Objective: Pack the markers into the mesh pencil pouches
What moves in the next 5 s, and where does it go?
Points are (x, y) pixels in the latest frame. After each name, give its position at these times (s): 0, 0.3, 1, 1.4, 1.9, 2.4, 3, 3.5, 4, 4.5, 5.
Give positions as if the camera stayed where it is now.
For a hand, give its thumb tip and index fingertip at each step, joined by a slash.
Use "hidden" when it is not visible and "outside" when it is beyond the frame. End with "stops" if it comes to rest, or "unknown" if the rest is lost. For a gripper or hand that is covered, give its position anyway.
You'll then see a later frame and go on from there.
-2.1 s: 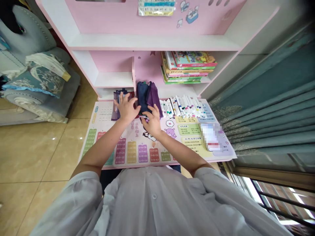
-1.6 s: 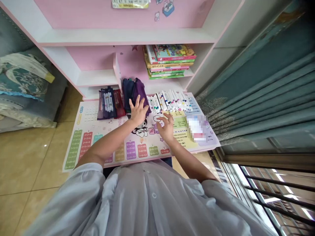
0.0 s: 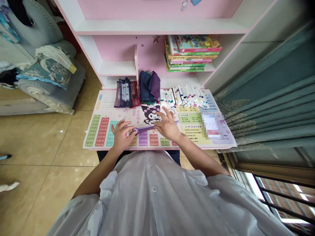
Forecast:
purple mesh pencil pouch: (147, 128) (150, 128) (155, 125) (156, 126) (157, 126) (157, 126) (153, 125) stops
right hand: (155, 126)/(156, 128) (146, 131)/(147, 128) (139, 129)/(141, 132) (138, 129)/(139, 129) (139, 129)/(140, 132) (141, 129)/(141, 133) (146, 125)/(146, 129) (149, 124)/(150, 128) (153, 123)/(154, 128) (157, 122)/(158, 126) (162, 120)/(163, 124)

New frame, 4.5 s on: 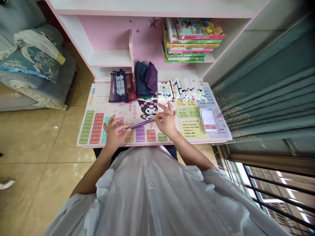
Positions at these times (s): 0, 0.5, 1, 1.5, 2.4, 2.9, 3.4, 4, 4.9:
left hand: (130, 128)/(129, 128) (130, 127)/(128, 128) (129, 126)/(127, 128) (129, 127)/(127, 128) (130, 127)/(127, 129) (134, 130)/(131, 132) (140, 134)/(136, 135) (142, 120)/(140, 125) (143, 115)/(141, 122)
right hand: (154, 118)/(155, 122) (159, 115)/(160, 120) (164, 114)/(165, 118) (168, 112)/(169, 116) (172, 111)/(172, 114) (161, 115)/(163, 119) (157, 120)/(156, 125) (154, 119)/(157, 124) (163, 94)/(164, 96)

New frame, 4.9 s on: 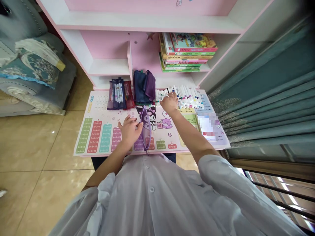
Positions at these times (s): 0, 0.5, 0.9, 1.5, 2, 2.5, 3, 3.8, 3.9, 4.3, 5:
white marker: hidden (161, 96) (158, 102) (146, 127) hidden hidden hidden hidden hidden hidden hidden
white marker with green cap: hidden hidden hidden hidden hidden hidden (163, 98) (144, 124) stops
right hand: (161, 102)/(162, 103) (159, 101)/(164, 99) (160, 108)/(160, 110) (147, 133)/(147, 133) (161, 108)/(160, 109) (164, 102)/(168, 100) (163, 102)/(167, 101) (148, 133)/(148, 135) (148, 133)/(148, 134) (147, 127)/(149, 128) (167, 103)/(170, 102)

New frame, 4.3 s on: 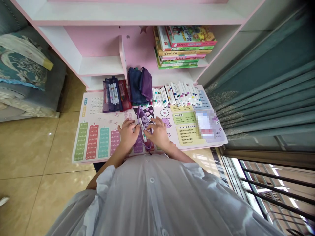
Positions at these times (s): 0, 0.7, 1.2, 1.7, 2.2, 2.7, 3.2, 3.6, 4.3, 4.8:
white marker with green cap: hidden hidden (162, 96) (160, 97) (145, 121) (146, 124) hidden hidden hidden hidden
white marker with pink tip: hidden hidden hidden hidden hidden hidden hidden hidden (163, 95) (150, 117)
right hand: (146, 130)/(147, 130) (165, 102)/(167, 101) (164, 101)/(166, 100) (162, 103)/(165, 102) (149, 133)/(150, 135) (144, 136)/(145, 136) (160, 108)/(159, 111) (167, 100)/(170, 99) (163, 101)/(169, 99) (153, 126)/(156, 129)

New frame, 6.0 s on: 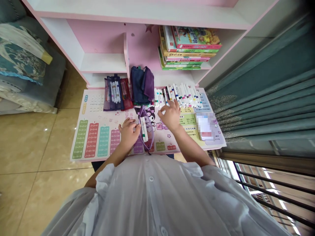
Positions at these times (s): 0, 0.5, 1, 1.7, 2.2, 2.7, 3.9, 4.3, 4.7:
white marker with blue cap: hidden hidden (163, 96) (144, 125) (143, 126) (143, 129) stops
right hand: (160, 111)/(160, 113) (167, 102)/(169, 101) (162, 100)/(167, 100) (148, 134)/(149, 136) (144, 134)/(145, 133) (146, 126)/(148, 128) (171, 99)/(174, 100) (169, 97)/(172, 98) (167, 101)/(173, 100)

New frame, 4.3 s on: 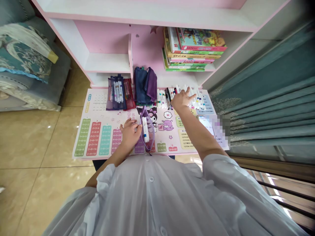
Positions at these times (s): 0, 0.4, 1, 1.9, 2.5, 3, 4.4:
white marker with orange tip: hidden (172, 97) (157, 117) (147, 126) (148, 130) stops
black marker: (169, 96) (169, 96) (169, 96) (169, 96) (169, 96) (168, 96) (146, 126)
right hand: (172, 98)/(175, 99) (169, 101)/(176, 101) (159, 124)/(160, 127) (147, 135)/(149, 136) (170, 102)/(171, 102) (166, 98)/(171, 99) (146, 136)/(148, 138)

